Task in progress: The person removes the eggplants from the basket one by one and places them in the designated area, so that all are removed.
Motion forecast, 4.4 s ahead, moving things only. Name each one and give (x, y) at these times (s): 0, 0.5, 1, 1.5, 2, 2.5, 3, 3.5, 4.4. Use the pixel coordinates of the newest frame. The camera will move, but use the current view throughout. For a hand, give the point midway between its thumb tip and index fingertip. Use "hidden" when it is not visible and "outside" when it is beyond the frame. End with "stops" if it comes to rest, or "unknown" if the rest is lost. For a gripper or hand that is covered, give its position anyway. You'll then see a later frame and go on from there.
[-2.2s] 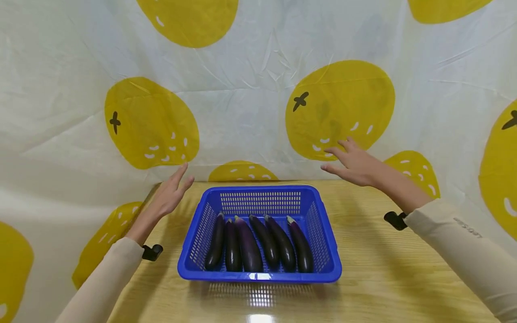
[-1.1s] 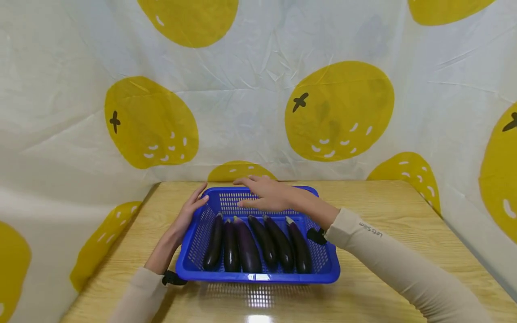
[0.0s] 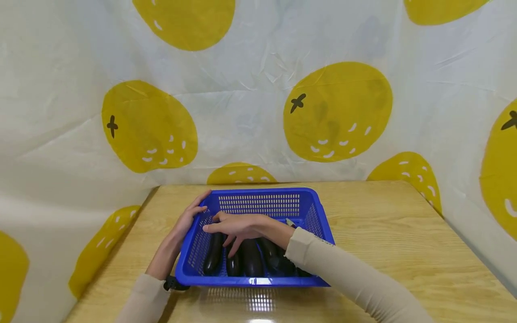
dark purple eggplant: (215, 249) (215, 249) (215, 247) (213, 243) (212, 241) (213, 237) (221, 229) (233, 220) (264, 199)
right hand: (212, 225) (210, 235) (212, 235) (214, 230) (215, 234) (217, 232) (223, 223) (236, 212) (268, 190)

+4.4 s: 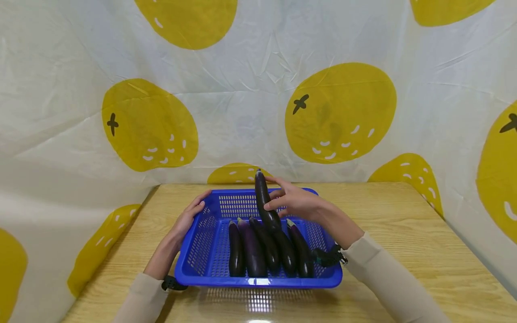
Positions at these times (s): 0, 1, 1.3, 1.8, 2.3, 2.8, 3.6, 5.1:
dark purple eggplant: (265, 200) (321, 184) (331, 187) (337, 191) (341, 199) (339, 203) (337, 204) (335, 202)
right hand: (269, 191) (329, 175) (340, 180) (346, 185) (341, 195) (340, 200) stops

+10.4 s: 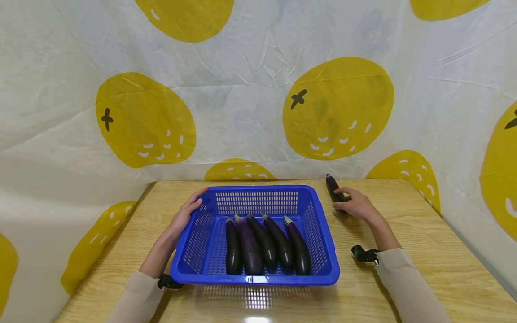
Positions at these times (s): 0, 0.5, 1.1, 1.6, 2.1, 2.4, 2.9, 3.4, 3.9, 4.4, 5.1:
right hand: (341, 199) (342, 186) (316, 166) (267, 171) (235, 206) (228, 223) (221, 232) (218, 242) (219, 247) stops

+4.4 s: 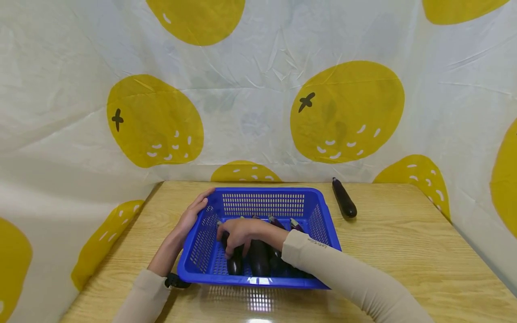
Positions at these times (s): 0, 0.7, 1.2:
dark purple eggplant: (231, 249) (229, 245) (232, 238)
right hand: (226, 251) (226, 248) (229, 237)

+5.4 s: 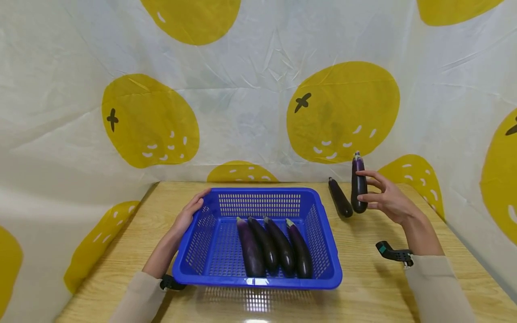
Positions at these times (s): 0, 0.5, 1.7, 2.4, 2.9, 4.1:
dark purple eggplant: (359, 183) (361, 185) (362, 195) (358, 200) stops
right hand: (364, 184) (365, 186) (365, 198) stops

